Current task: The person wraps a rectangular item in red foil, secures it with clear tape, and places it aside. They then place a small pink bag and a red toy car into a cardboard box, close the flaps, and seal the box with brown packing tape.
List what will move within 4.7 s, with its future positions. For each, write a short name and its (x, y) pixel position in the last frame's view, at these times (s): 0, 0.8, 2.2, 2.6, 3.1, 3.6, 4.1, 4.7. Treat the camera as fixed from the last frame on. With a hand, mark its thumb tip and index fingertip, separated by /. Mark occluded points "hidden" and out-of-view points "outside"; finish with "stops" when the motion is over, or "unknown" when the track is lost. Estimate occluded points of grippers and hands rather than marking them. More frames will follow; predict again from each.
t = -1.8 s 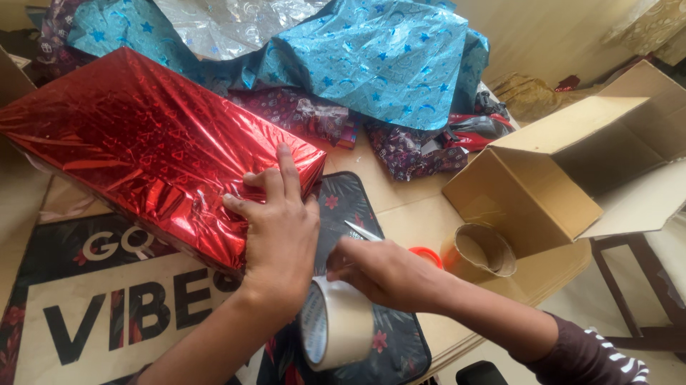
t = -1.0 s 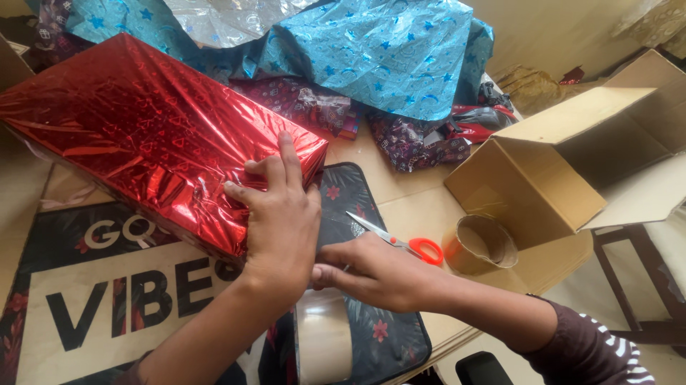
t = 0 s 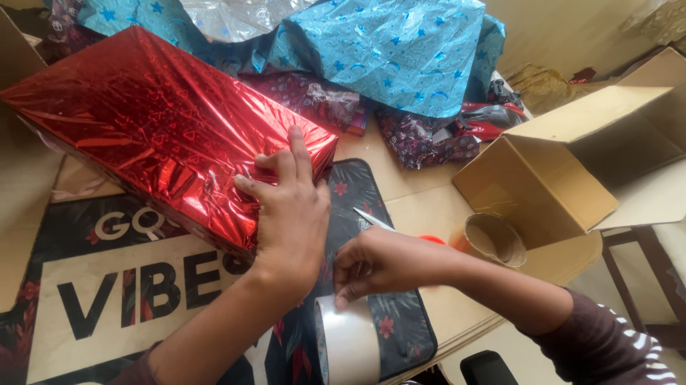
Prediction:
red foil-wrapped box: (171, 134) (173, 135) (141, 132) (140, 135) (137, 132) (151, 132) (167, 129) (166, 132)
roll of clear tape: (347, 340) (342, 359) (327, 229) (329, 218) (327, 220) (328, 226) (332, 223) (352, 248)
left hand: (305, 204)/(302, 183) (306, 203)/(300, 185) (267, 225)/(274, 200) (262, 228)/(272, 202) (264, 220)/(267, 187) (266, 225)/(275, 186) (271, 203)/(286, 161) (277, 208)/(289, 168)
right hand: (341, 306)/(341, 294) (352, 330)/(350, 315) (288, 179)/(284, 174) (283, 177)/(277, 176) (281, 183)/(269, 165) (299, 140)/(290, 136) (330, 258)/(350, 187) (357, 285)/(371, 223)

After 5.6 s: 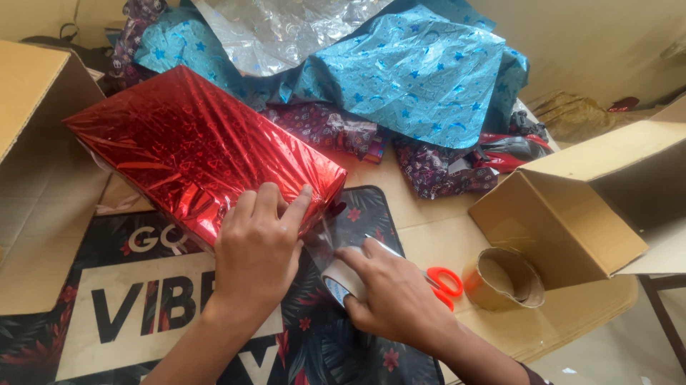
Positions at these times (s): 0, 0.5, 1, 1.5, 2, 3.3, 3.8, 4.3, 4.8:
red foil-wrapped box: (202, 153) (201, 156) (203, 156) (197, 152) (226, 150) (194, 183) stops
roll of clear tape: (345, 281) (326, 270) (319, 264) (332, 264) (351, 263) (279, 315) (293, 309) (305, 339) (308, 343)
orange-handled scissors: (431, 280) (431, 280) (431, 280) (431, 280) (431, 280) (351, 252) (224, 252) (225, 252) (339, 259)
left hand: (298, 238)/(308, 187) (294, 240)/(305, 187) (294, 242)/(306, 188) (316, 235)/(310, 140) (328, 221)/(320, 157) (309, 338)/(240, 305) (324, 342)/(320, 308) (338, 374)/(328, 338) (340, 379)/(328, 341)
right hand: (352, 298)/(342, 255) (331, 281)/(328, 246) (327, 272)/(319, 236) (322, 288)/(339, 223) (413, 297)/(445, 248) (351, 276)/(357, 234) (284, 238)/(272, 208) (286, 240)/(271, 210) (373, 263)/(351, 225)

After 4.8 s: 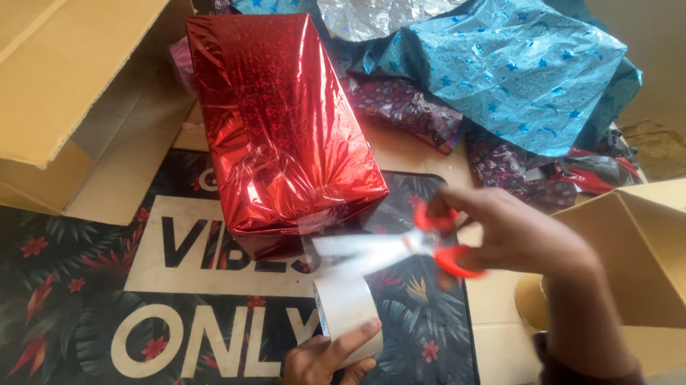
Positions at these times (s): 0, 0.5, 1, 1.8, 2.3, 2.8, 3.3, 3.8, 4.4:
roll of clear tape: (347, 315) (351, 310) (352, 310) (351, 311) (349, 311) (362, 341) (413, 321) (444, 284) (444, 284)
orange-handled scissors: (413, 243) (404, 242) (383, 237) (382, 238) (380, 243) (391, 256) (428, 223) (453, 202) (450, 205)
left hand: (374, 360)/(372, 320) (377, 355)/(376, 318) (378, 353)/(377, 318) (377, 354)/(376, 319) (376, 354)/(376, 319) (381, 378)/(400, 361) (422, 374)/(468, 381) (411, 299)/(429, 281) (296, 233)/(280, 168)
right hand: (440, 256)/(425, 211) (425, 265)/(426, 238) (411, 264)/(412, 234) (409, 259)/(422, 228) (409, 264)/(419, 236) (413, 268)/(415, 236) (456, 226)/(447, 208) (445, 203)/(450, 195) (327, 242)/(328, 240)

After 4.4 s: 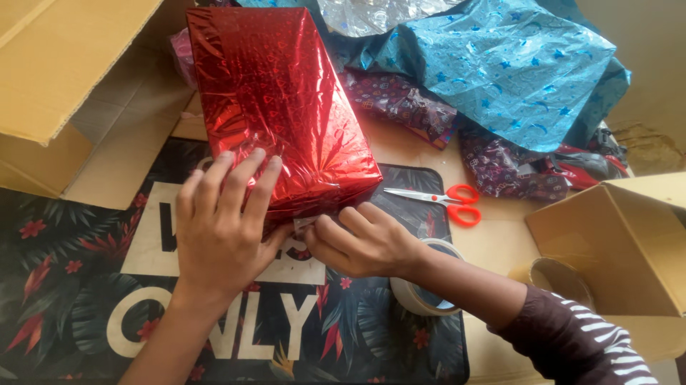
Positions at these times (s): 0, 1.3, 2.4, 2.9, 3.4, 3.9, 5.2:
red foil-wrapped box: (279, 118) (275, 118) (282, 116) (283, 114) (282, 120) (275, 120) (327, 163)
left hand: (290, 224)/(275, 159) (281, 215)/(273, 163) (308, 230)/(276, 164) (298, 229)/(275, 166) (297, 233)/(240, 169) (247, 239)/(142, 158) (156, 96)/(196, 115)
right hand: (320, 232)/(320, 230) (327, 243)/(327, 239) (321, 298)/(323, 276) (345, 261)/(352, 254) (319, 252)/(308, 233) (339, 241)/(330, 233) (462, 205)/(456, 170)

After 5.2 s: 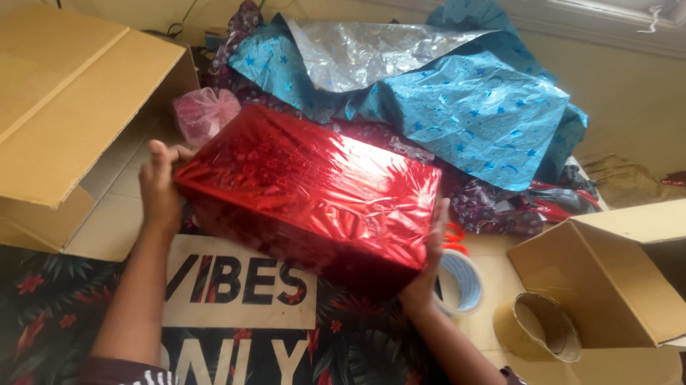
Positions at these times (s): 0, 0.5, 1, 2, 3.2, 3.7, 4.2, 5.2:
red foil-wrapped box: (311, 201) (284, 201) (209, 276) outside outside outside outside outside
large brown cardboard box: (75, 128) (75, 128) (75, 128) (75, 128) (75, 128) (24, 114) (266, 7) (371, 251)
left hand: (153, 150)/(191, 163) (153, 161)/(204, 159) (11, 341)/(68, 289) outside outside unknown
right hand: (440, 233)/(434, 199) (429, 194)/(383, 184) (362, 186)/(326, 188) (124, 324)/(164, 261) outside (70, 88)/outside (205, 19)/outside (213, 163)/(190, 142)

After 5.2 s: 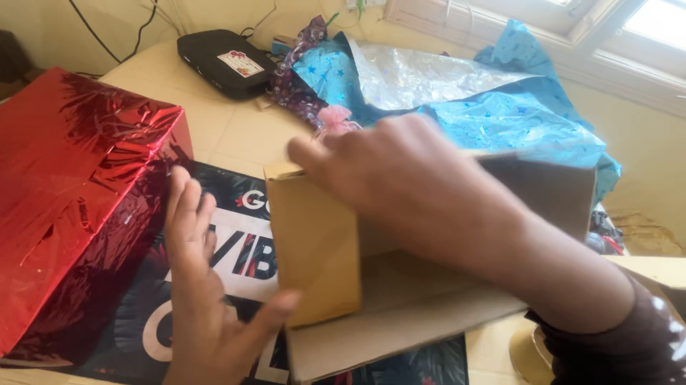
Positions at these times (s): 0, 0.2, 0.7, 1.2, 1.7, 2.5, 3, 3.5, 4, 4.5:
large brown cardboard box: (423, 267) (403, 267) (376, 235) (354, 195) (342, 223) (328, 270) (340, 277) (354, 260) (344, 287) (349, 288)
left hand: (297, 295)/(182, 186) (358, 273)/(241, 154) (290, 261)/(243, 120) (217, 194)/(221, 90) (199, 176)/(171, 119) (197, 279)/(191, 186) (259, 285)/(284, 203) (303, 238)/(313, 152) (312, 205)/(308, 200) (334, 218)/(327, 210)
right hand: (341, 158)/(330, 136) (299, 153)/(283, 128) (363, 131)/(336, 120) (510, 195)/(513, 149) (464, 225)/(495, 184) (455, 297)/(454, 257) outside/(448, 325) (434, 381)/(443, 365) outside/(427, 374) (462, 380)/(442, 372)

